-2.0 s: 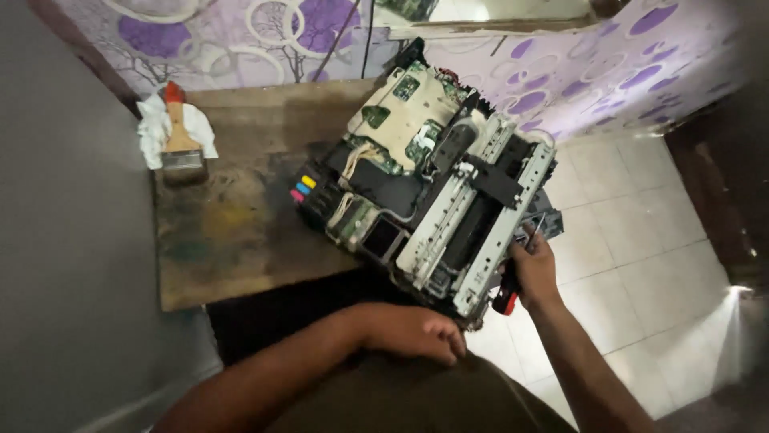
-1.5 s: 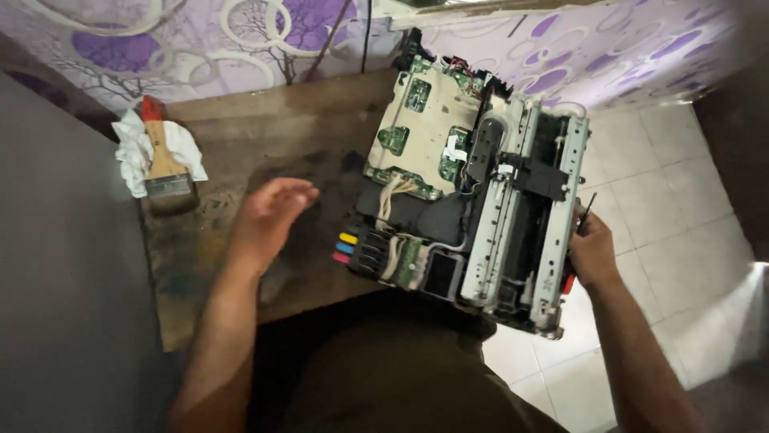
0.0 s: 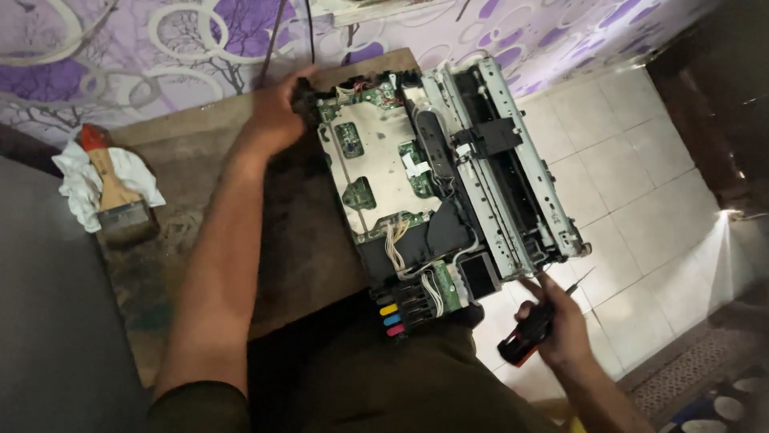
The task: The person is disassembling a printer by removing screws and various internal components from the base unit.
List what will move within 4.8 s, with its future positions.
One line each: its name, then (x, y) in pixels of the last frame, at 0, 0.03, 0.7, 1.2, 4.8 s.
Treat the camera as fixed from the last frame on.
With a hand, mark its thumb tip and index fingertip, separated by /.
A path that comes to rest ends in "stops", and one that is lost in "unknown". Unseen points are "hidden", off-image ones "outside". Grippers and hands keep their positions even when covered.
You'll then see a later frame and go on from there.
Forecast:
opened printer base unit: (437, 190) (439, 190) (431, 199) (423, 221) (320, 212)
red and black multi-bit screwdriver: (532, 330) (536, 325) (563, 252) (558, 300) (459, 161)
left hand: (293, 131)/(313, 68) (296, 126)/(317, 73) (282, 203)/(284, 185) (276, 279)/(278, 264) outside
right hand: (549, 281)/(533, 274) (554, 276)/(540, 266) (560, 209)/(561, 198) (545, 260)/(530, 249) (449, 138)/(429, 121)

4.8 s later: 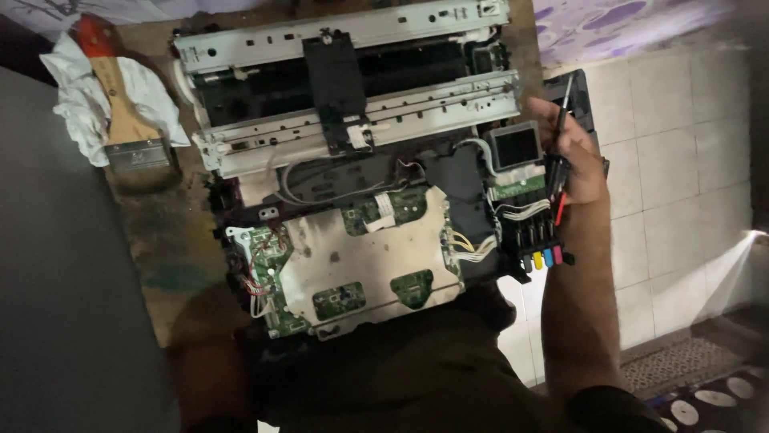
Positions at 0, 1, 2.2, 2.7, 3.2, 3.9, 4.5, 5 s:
opened printer base unit: (369, 180) (378, 172) (389, 186) stops
red and black multi-bit screwdriver: (559, 168) (557, 185) (566, 189) (648, 297) (549, 343) (539, 383) (487, 366) (506, 383)
left hand: (243, 426)/(239, 413) (268, 364)/(262, 348) (216, 297)/(216, 283) (207, 311)/(230, 293) (545, 405)/(506, 355) (521, 431)/(500, 419) (472, 392)/(454, 380) (476, 396)/(453, 385)
right hand: (561, 142)/(532, 103) (555, 143)/(536, 109) (565, 156)/(550, 121) (669, 261)/(654, 216) (596, 288)/(592, 259) (553, 411)/(588, 339) (518, 366)/(506, 348) (591, 415)/(562, 378)

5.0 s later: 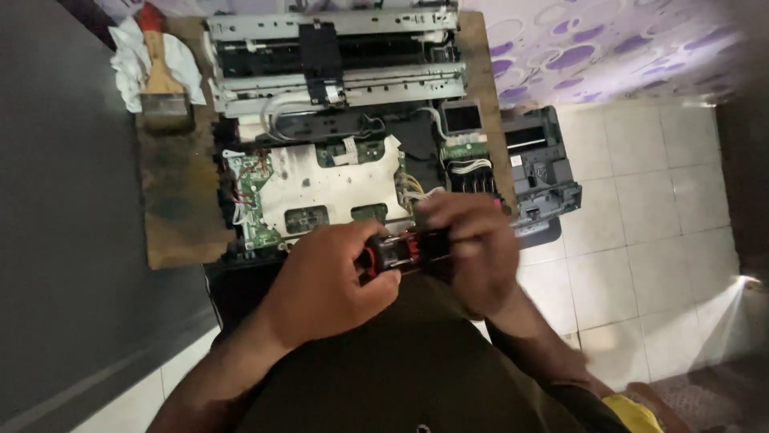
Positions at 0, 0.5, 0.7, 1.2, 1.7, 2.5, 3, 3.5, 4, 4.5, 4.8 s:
red and black multi-bit screwdriver: (415, 249) (380, 189) (396, 213) (575, 182) (551, 181) (532, 178) (549, 187) (514, 213) (493, 216) (482, 199) (480, 203)
left hand: (395, 271)/(380, 269) (350, 224)/(355, 194) (392, 232)/(387, 222) (407, 170)/(404, 139) (403, 164)/(394, 154) (402, 165)/(396, 155) (395, 181)/(395, 163) (396, 175)/(398, 159) (399, 174)/(394, 164) (436, 222)/(447, 221) (438, 221)/(442, 225)
right hand: (466, 249)/(453, 236) (485, 167)/(501, 145) (404, 246)/(465, 167) (556, 209)/(532, 165) (518, 177)/(536, 147) (499, 178)/(503, 150) (511, 187)/(515, 161) (453, 227)/(465, 192) (438, 231)/(441, 195) (458, 219)/(467, 176) (460, 236)/(454, 195)

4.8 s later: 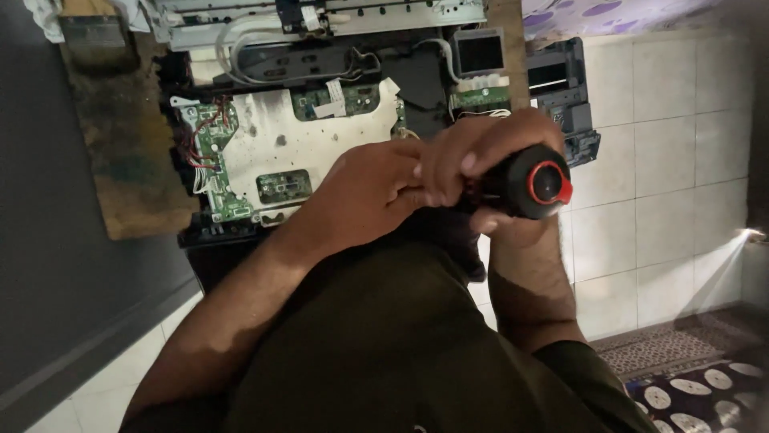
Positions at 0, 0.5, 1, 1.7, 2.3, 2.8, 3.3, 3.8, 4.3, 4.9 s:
red and black multi-bit screwdriver: (507, 184) (513, 173) (507, 165) (479, 148) (472, 152) (512, 151) (518, 154) (524, 150) (522, 149) (527, 156)
left hand: (444, 193)/(449, 194) (443, 194)/(466, 175) (450, 196)/(457, 177) (447, 193)/(455, 181) (452, 190)/(428, 180) (442, 188)/(446, 182) (442, 189)/(451, 181) (444, 190)/(446, 181) (410, 218)/(418, 176) (419, 191)/(410, 186)
right hand: (477, 227)/(471, 170) (539, 194)/(513, 115) (498, 175)/(566, 71) (459, 242)/(535, 16) (428, 220)/(537, 34) (538, 197)/(532, 42) (532, 202)/(541, 36) (517, 182)/(556, 61) (526, 183)/(515, 66) (532, 179)/(490, 148)

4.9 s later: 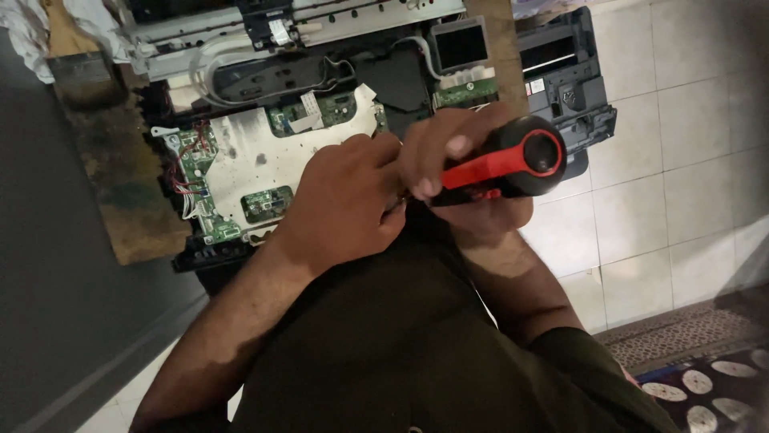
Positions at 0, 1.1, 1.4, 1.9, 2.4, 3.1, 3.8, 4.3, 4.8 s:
red and black multi-bit screwdriver: (493, 166) (582, 166) (585, 114) (449, 82) (414, 74) (408, 68) (409, 63) (414, 58) (415, 55)
left hand: (406, 198)/(396, 193) (415, 186)/(400, 194) (408, 193)/(403, 202) (405, 190)/(395, 207) (406, 192)/(401, 207) stops
right hand: (499, 191)/(454, 159) (576, 191)/(544, 156) (611, 137)/(555, 89) (424, 101)/(431, 60) (382, 99)/(394, 67) (378, 97)/(392, 68) (382, 96)/(392, 58) (386, 98)/(399, 48) (388, 100)/(405, 46)

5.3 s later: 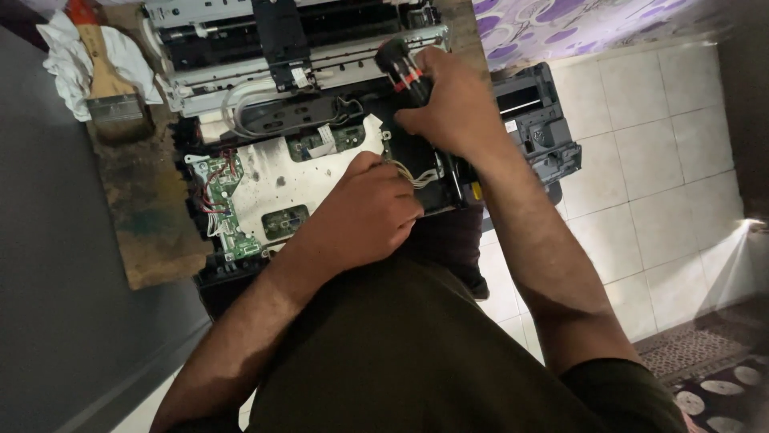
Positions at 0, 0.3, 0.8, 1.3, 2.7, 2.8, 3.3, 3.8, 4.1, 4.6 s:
red and black multi-bit screwdriver: (415, 91) (429, 88) (461, 199) (453, 195) (520, 182) (522, 180) (563, 122) (211, 157) (195, 191) (199, 211)
left hand: (415, 211)/(406, 223) (413, 214)/(408, 222) (422, 210)/(412, 202) (417, 227)/(411, 205) (393, 130)/(386, 130) (396, 129)/(390, 126) (307, 172)/(305, 160) (261, 235)/(253, 244) (266, 251)/(258, 229) (267, 248)/(256, 253)
right hand: (401, 121)/(412, 87) (409, 117)/(413, 86) (438, 215)/(439, 185) (431, 211)/(429, 183) (499, 198)/(496, 156) (501, 196)/(500, 154) (528, 141)/(537, 120) (177, 214)/(179, 157) (166, 233)/(165, 200) (165, 254)/(171, 218)

